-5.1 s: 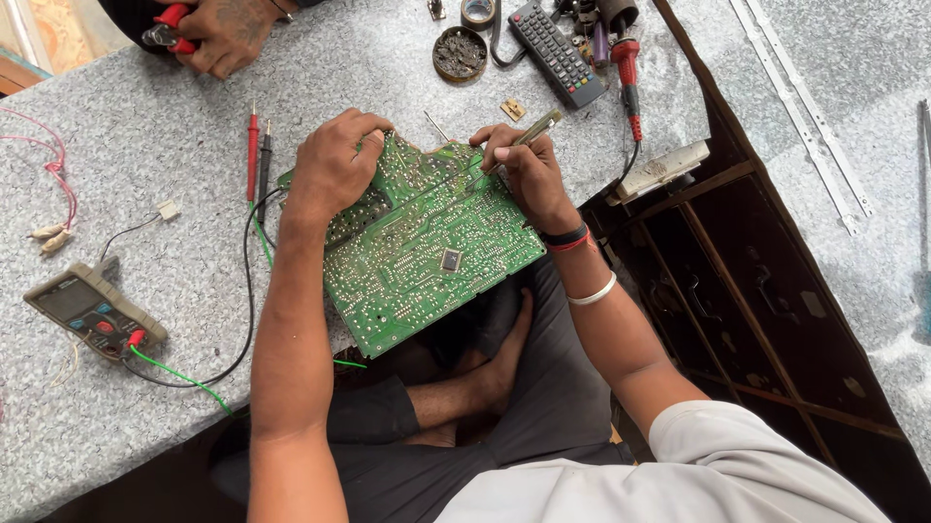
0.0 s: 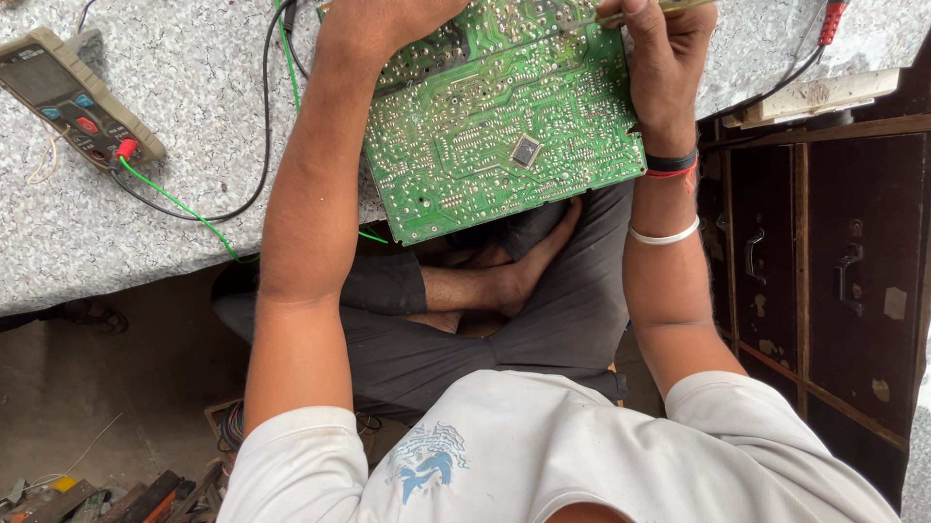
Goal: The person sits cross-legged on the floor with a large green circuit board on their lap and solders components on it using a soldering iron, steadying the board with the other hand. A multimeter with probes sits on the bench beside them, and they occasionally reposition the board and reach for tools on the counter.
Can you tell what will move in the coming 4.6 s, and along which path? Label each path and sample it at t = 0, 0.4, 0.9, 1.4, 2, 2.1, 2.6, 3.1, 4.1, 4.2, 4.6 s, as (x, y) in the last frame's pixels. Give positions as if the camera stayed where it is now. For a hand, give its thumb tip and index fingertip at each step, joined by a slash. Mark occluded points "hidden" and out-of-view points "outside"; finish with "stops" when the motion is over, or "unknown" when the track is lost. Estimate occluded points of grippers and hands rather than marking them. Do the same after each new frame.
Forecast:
small screwdriver with translucent yellowish handle: (655, 7) (659, 10) (668, 7) outside outside outside outside outside (651, 4) (654, 4) outside
right hand: outside/(617, 4) outside/(623, 11) outside outside/(613, 16) outside/(605, 23) outside/(606, 15) outside/(609, 14) outside/(598, 15) (611, 7)/(582, 21) (610, 8)/(582, 27) outside/(598, 14)

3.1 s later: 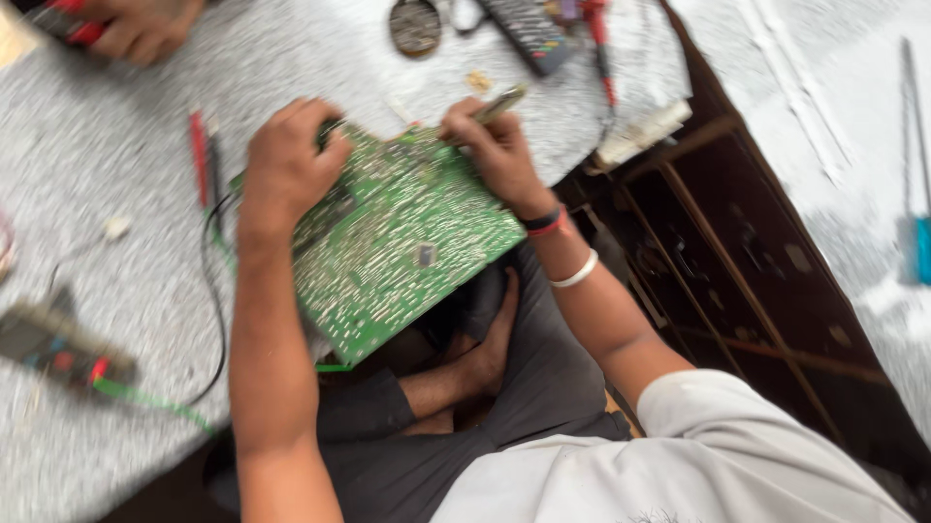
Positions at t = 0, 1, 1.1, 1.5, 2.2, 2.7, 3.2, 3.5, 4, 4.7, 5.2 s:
small screwdriver with translucent yellowish handle: (486, 113) (476, 120) (478, 120) (488, 109) (489, 108) (481, 121) (462, 129) (471, 120) (478, 110) (482, 105) (472, 114)
right hand: (457, 121)/(448, 138) (447, 133)/(435, 146) (447, 133)/(436, 150) (457, 120)/(446, 138) (462, 118)/(452, 141) (450, 141)/(436, 152) (437, 154)/(414, 150) (448, 134)/(421, 133) (458, 122)/(437, 130) (461, 118)/(438, 126) (454, 126)/(429, 136)

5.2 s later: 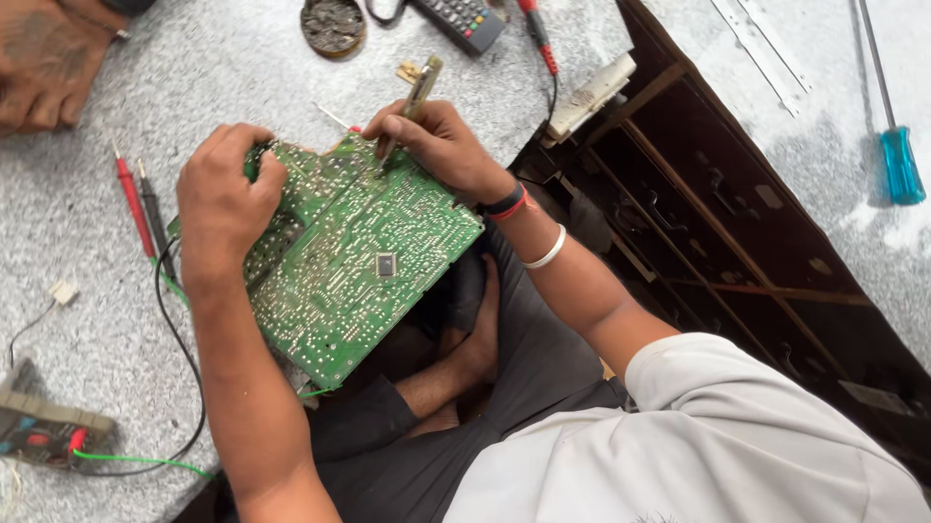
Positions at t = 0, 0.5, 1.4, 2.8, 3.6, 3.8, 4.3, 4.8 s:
small screwdriver with translucent yellowish handle: (409, 108) (413, 104) (424, 81) (413, 105) (408, 126) (408, 128) (418, 137) (424, 128)
right hand: (391, 123)/(369, 138) (392, 121)/(371, 136) (402, 95)/(384, 113) (387, 122)/(373, 135) (385, 149)/(363, 155) (381, 155)/(364, 165) (396, 153)/(382, 169) (395, 141)/(381, 157)

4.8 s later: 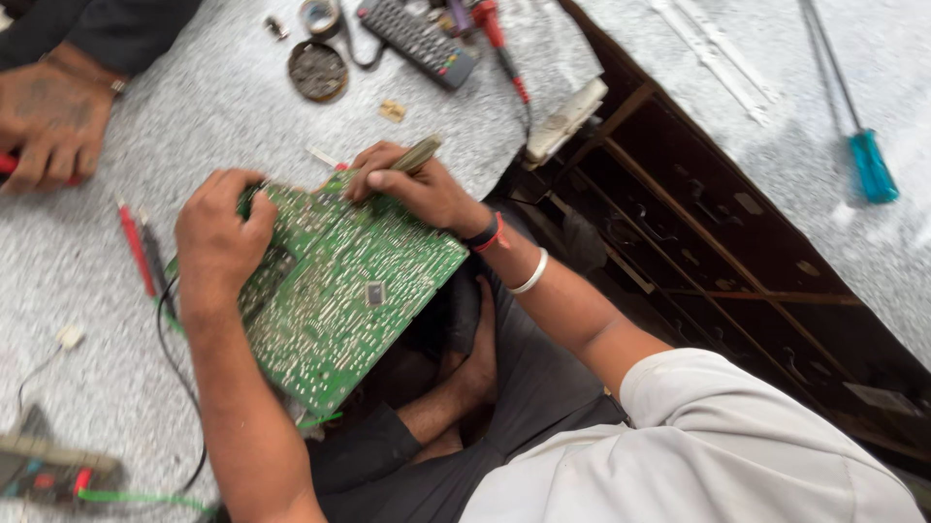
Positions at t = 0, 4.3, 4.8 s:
small screwdriver with translucent yellowish handle: (403, 163) (401, 133) (439, 143)
right hand: (376, 176)/(364, 192) (408, 112)/(399, 129) (408, 153)/(389, 160)

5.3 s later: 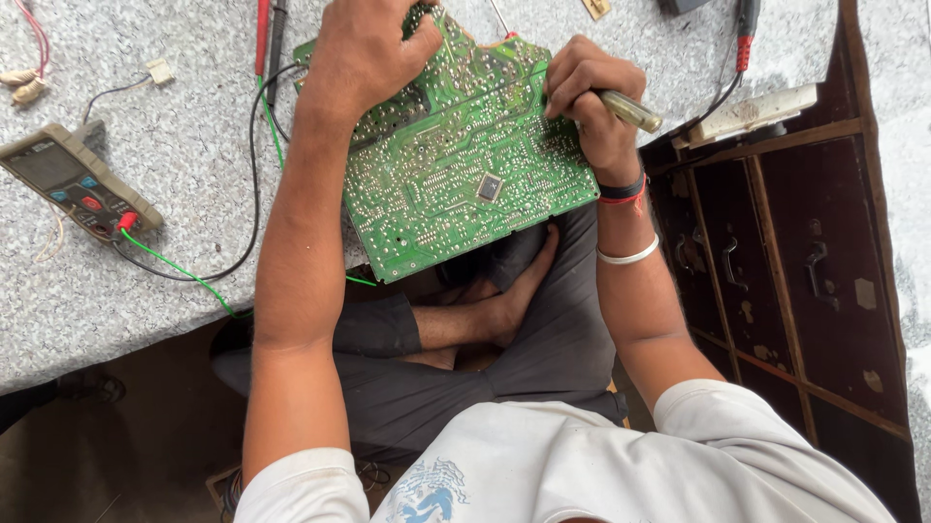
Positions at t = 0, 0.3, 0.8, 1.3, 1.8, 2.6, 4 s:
small screwdriver with translucent yellowish handle: (614, 103) (634, 57) (625, 37) (635, 26) (640, 26) (588, 56) (597, 47)
right hand: (569, 98)/(555, 107) (590, 44)/(565, 46) (587, 24)/(562, 44) (606, 21)/(570, 47) (610, 18)/(594, 19) (557, 42)/(544, 25) (550, 37)/(561, 15)

